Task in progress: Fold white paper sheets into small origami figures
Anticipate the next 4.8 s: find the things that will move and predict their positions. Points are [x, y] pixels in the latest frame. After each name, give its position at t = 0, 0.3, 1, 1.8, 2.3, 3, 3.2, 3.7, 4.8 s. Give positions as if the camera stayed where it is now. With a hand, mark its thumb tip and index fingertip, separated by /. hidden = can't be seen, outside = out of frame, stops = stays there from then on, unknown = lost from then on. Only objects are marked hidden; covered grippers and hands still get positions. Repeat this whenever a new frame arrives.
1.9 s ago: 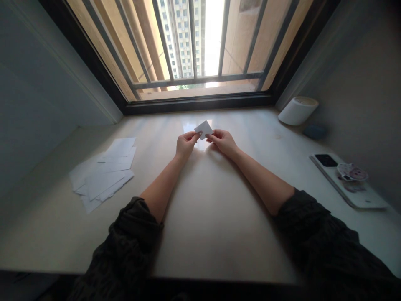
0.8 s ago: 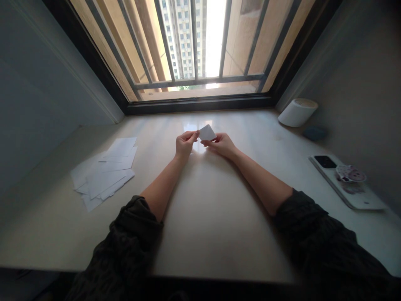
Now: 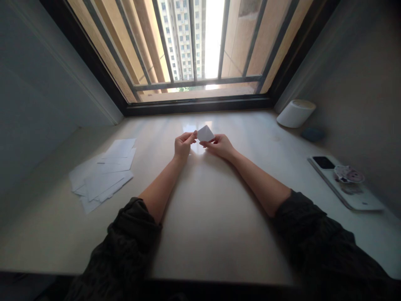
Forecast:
left hand: [198, 131]/[198, 137] [194, 129]/[197, 134] [206, 138]/[203, 142] [204, 137]/[201, 144] [206, 139]/[203, 136] [197, 132]/[197, 130] [197, 134]/[198, 131] [202, 135]/[202, 133] [204, 137]/[200, 129]
right hand: [200, 143]/[203, 146] [200, 143]/[204, 146] [205, 135]/[207, 127] [204, 136]/[204, 136] [207, 135]/[210, 130] [202, 143]/[201, 132] [203, 140]/[201, 134] [207, 133]/[206, 137] [208, 132]/[209, 133]

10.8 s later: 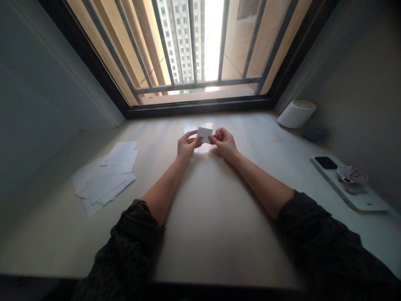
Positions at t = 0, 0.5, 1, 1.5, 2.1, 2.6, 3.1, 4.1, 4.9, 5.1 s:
small folded white paper: [204, 135] [207, 143] [201, 137] [201, 139] [204, 138] [202, 134] stops
left hand: [204, 137]/[199, 131] [208, 138]/[206, 145] [201, 134]/[199, 138] [201, 136]/[200, 131] [203, 136]/[203, 136] [202, 134]/[199, 138] [203, 135]/[199, 137] [201, 135]/[195, 140] stops
right hand: [208, 137]/[216, 137] [211, 138]/[208, 135] [204, 141]/[204, 136] [203, 143]/[203, 137] [207, 137]/[207, 134] stops

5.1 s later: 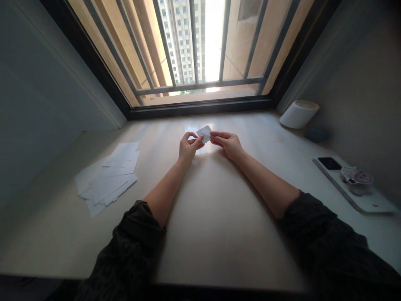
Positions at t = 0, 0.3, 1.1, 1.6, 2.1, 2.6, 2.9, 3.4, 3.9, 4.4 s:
left hand: [205, 136]/[196, 138] [204, 136]/[196, 138] [207, 139]/[196, 133] [205, 136]/[197, 132] [204, 135]/[198, 132] [206, 138]/[201, 136] [206, 138]/[203, 141] [208, 139]/[202, 130] [208, 138]/[206, 135] [204, 135]/[201, 137]
right hand: [211, 137]/[212, 134] [211, 137]/[212, 134] [209, 139]/[208, 136] [210, 138]/[213, 134] [209, 137]/[209, 138] [208, 138]/[209, 142] [209, 137]/[208, 138] [210, 137]/[210, 134] [209, 138]/[210, 137] [209, 138]/[210, 138]

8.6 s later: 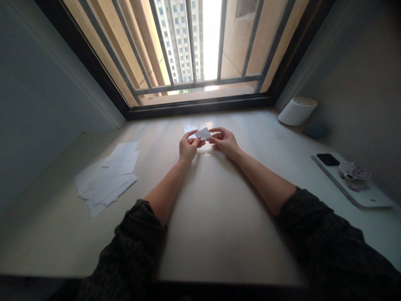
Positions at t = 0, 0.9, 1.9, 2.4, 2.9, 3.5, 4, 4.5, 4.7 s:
small folded white paper: [203, 134] [203, 135] [208, 142] [205, 135] [203, 137] [206, 134] stops

